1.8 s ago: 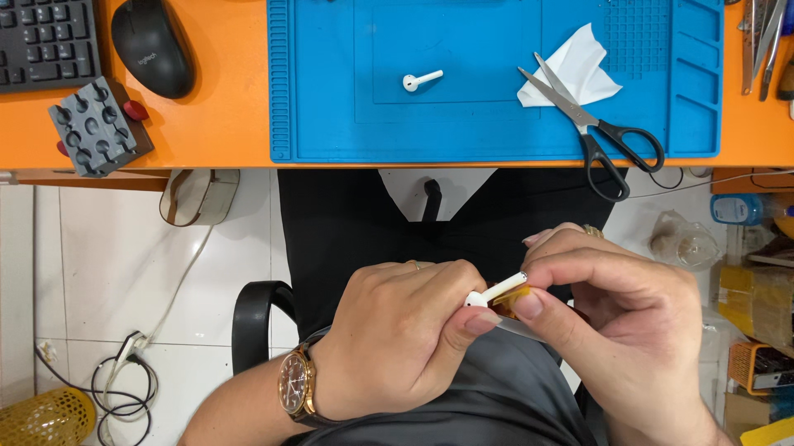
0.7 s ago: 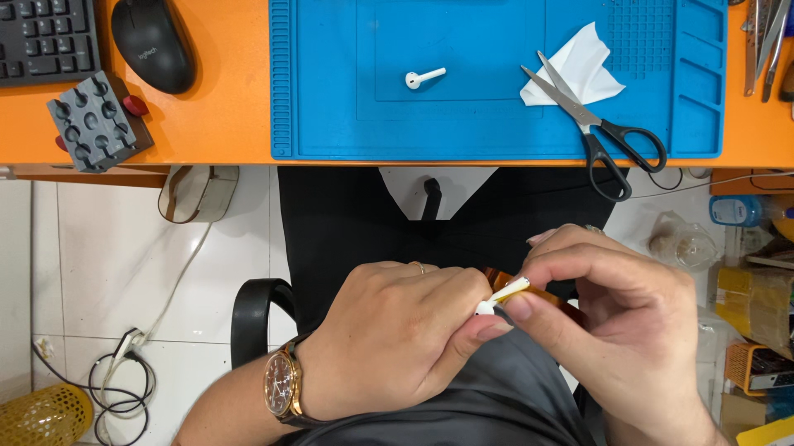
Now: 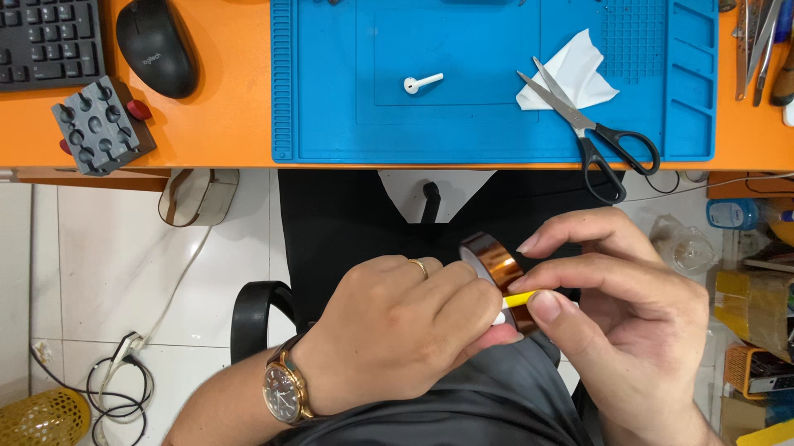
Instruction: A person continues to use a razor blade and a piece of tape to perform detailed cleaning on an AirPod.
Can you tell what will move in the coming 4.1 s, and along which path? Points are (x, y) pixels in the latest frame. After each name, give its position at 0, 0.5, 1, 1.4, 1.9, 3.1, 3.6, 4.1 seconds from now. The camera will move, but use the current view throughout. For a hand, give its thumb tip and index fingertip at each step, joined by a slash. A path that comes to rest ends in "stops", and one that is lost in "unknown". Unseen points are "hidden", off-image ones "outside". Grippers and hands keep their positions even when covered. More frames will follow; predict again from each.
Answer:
white earbud with taped stem: (512, 302) (525, 312) (522, 325) (525, 337) (533, 363) hidden (516, 325) (515, 313)
roll of amber tape: (499, 275) (495, 265) (493, 266) (501, 296) (516, 312) (501, 295) (509, 274) (496, 273)
left hand: (514, 342)/(465, 321) (510, 301)/(485, 308) (517, 333)/(469, 312) (523, 358)/(474, 322) (530, 383)/(494, 344) (464, 327)/(472, 359) (512, 368)/(472, 320) (501, 342)/(476, 333)
right hand: (534, 289)/(522, 285) (523, 317)/(536, 311) (607, 342)/(596, 313) (570, 383)/(578, 376) (549, 385)/(605, 371) (533, 361)/(522, 361) (519, 342)/(534, 312) (517, 328)/(530, 309)

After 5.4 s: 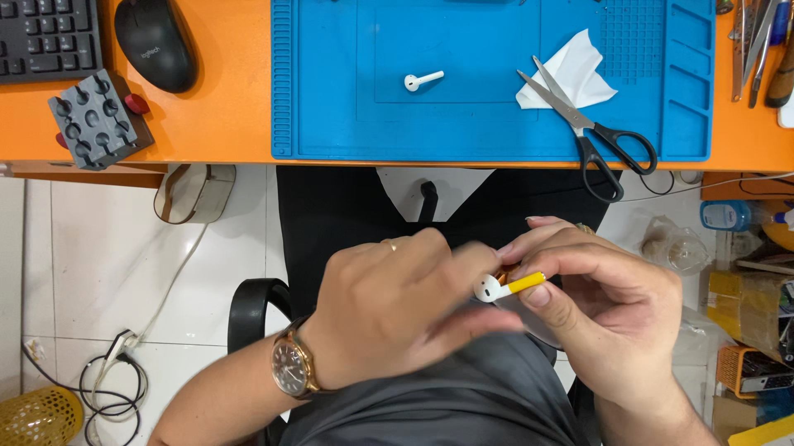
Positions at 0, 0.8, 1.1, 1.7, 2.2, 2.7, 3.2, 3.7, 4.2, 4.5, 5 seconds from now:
white earbud with taped stem: (509, 289) (506, 287) (508, 289) (510, 291) (512, 289) (508, 269) (505, 272) (498, 280) (502, 277) (498, 286) (497, 292)
roll of amber tape: (507, 275) (502, 270) (498, 265) (498, 264) (499, 266) (501, 256) (499, 250) (495, 260) (497, 263) (490, 264) (487, 264)
left hand: (517, 334)/(491, 260) (491, 296)/(483, 293) (494, 306)/(483, 318) (500, 294)/(487, 356) (499, 293)/(483, 359) (516, 307)/(475, 269) (488, 287)/(469, 311) (479, 259)/(452, 319) (476, 274)/(484, 264) (499, 307)/(469, 277) (489, 309)/(480, 322)
right hand: (526, 292)/(522, 282) (516, 294)/(516, 279) (515, 297)/(515, 284) (514, 293)/(515, 283) (516, 292)/(520, 278) (516, 276)/(516, 261) (510, 277)/(510, 268) (503, 284)/(500, 274) (504, 282)/(504, 269) (504, 286)/(498, 276) (508, 293)/(501, 282)

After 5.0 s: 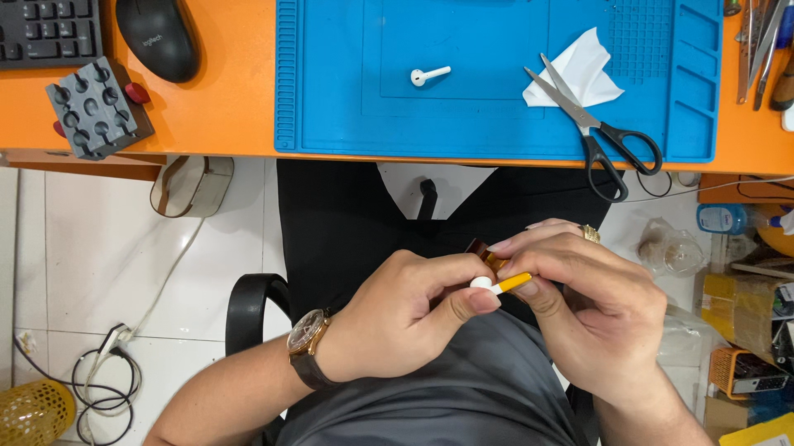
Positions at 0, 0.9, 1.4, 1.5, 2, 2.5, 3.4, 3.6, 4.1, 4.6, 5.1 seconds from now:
white earbud with taped stem: (501, 287) (508, 282) (508, 272) (505, 273) (503, 279) (507, 280) (512, 272) (507, 269) (505, 274) stops
roll of amber tape: (491, 259) (519, 312) (517, 307) (514, 305) (495, 255) (492, 254) (498, 257) (489, 253) stops
left hand: (493, 304)/(482, 318) (499, 303)/(475, 303) (501, 265)/(483, 259) (500, 270)/(471, 262) (491, 299)/(481, 301) (490, 283)/(468, 339) (502, 298)/(462, 313) (509, 291)/(487, 265) (492, 285)/(467, 316) (489, 289)/(472, 314) (485, 287)/(480, 306)
right hand: (513, 289)/(505, 278) (524, 285)/(509, 263) (513, 278)/(512, 268) (511, 277)/(507, 267) (509, 288)/(504, 271) (509, 288)/(506, 272) (519, 276)/(519, 266) (512, 272)/(511, 266) (505, 277)/(509, 281) (508, 287)/(503, 274) (491, 290)/(505, 275)

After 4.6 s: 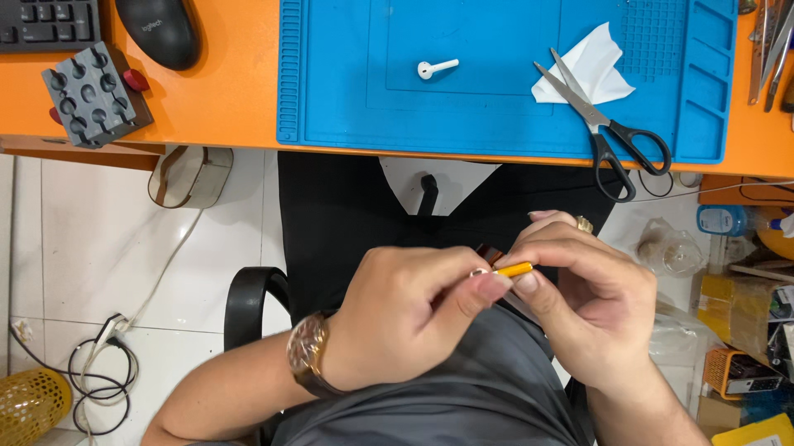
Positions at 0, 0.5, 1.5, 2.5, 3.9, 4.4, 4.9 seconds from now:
roll of amber tape: (491, 255) (496, 253) (477, 249) (500, 249) stops
left hand: (496, 286)/(476, 311) (492, 284)/(485, 304) (489, 253)/(451, 320) (510, 286)/(475, 265) (519, 296)/(483, 269) (505, 284)/(482, 312) (493, 257)/(455, 313)
right hand: (513, 284)/(509, 271) (496, 287)/(510, 272) (512, 293)/(504, 286) (507, 280)/(511, 268) (512, 275)/(513, 262) (511, 279)/(512, 268) (509, 280)/(512, 278)

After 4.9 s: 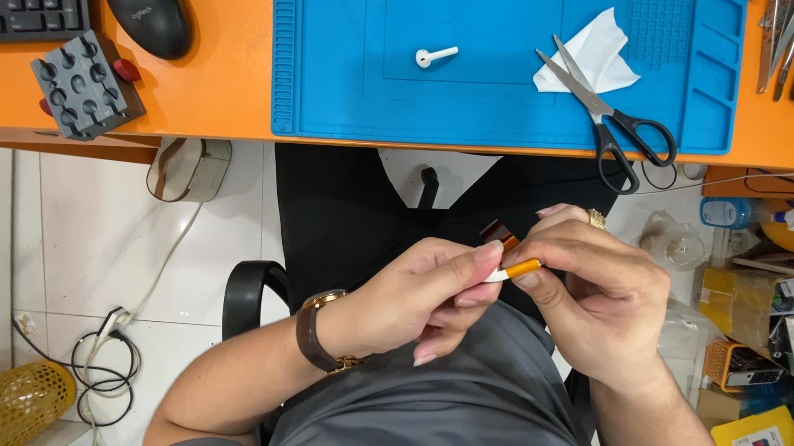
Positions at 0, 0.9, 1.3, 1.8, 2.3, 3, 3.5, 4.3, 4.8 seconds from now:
white earbud with taped stem: (509, 273) (478, 235) (428, 209) (332, 93) (329, 72) (343, 75) (348, 74) (394, 86) (440, 94)
roll of amber tape: (502, 239) (449, 211) (425, 199) (384, 122) (374, 116) (384, 124) (383, 122) (416, 92) (451, 84)
black-handled scissors: (600, 109) (600, 109) (602, 113) (629, 130) (581, 119) (489, 100) (503, 101) (539, 96) (617, 94)
left hand: (493, 251)/(455, 308) (467, 231)/(464, 234) (421, 197)/(414, 204) (358, 94)/(349, 89) (356, 74)/(344, 74) (364, 71)/(348, 83) (366, 71)/(358, 72) (387, 93)/(400, 75) (431, 101)/(440, 94)
right hand: (510, 274)/(513, 272) (489, 243)/(481, 227) (613, 166)/(644, 116) (650, 179)/(667, 131) unknown

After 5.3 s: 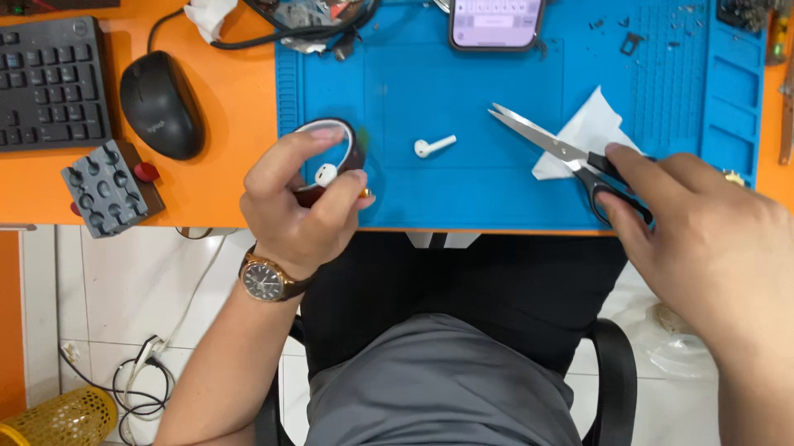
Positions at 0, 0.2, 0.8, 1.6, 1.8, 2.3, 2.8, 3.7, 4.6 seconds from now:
white earbud with taped stem: (333, 178) (336, 180) (342, 175) (448, 207) (445, 206) (427, 212) (411, 226) (240, 165) (292, 146)
roll of amber tape: (325, 161) (322, 170) (328, 183) stops
left hand: (371, 198)/(363, 182) (360, 195)/(359, 181) (338, 182)/(349, 174) (429, 209)/(424, 183) (424, 208)/(419, 183) (411, 211)/(411, 195) (400, 222)/(409, 208) (234, 165)/(218, 160) (297, 165)/(282, 164)
right hand: (603, 209)/(618, 153) (606, 206)/(614, 154) (514, 210)/(507, 174) (460, 234)/(469, 196) (460, 226)/(468, 195) (455, 227)/(445, 210) (426, 267)/(431, 239) (640, 230)/(658, 196) (639, 190)/(651, 229)

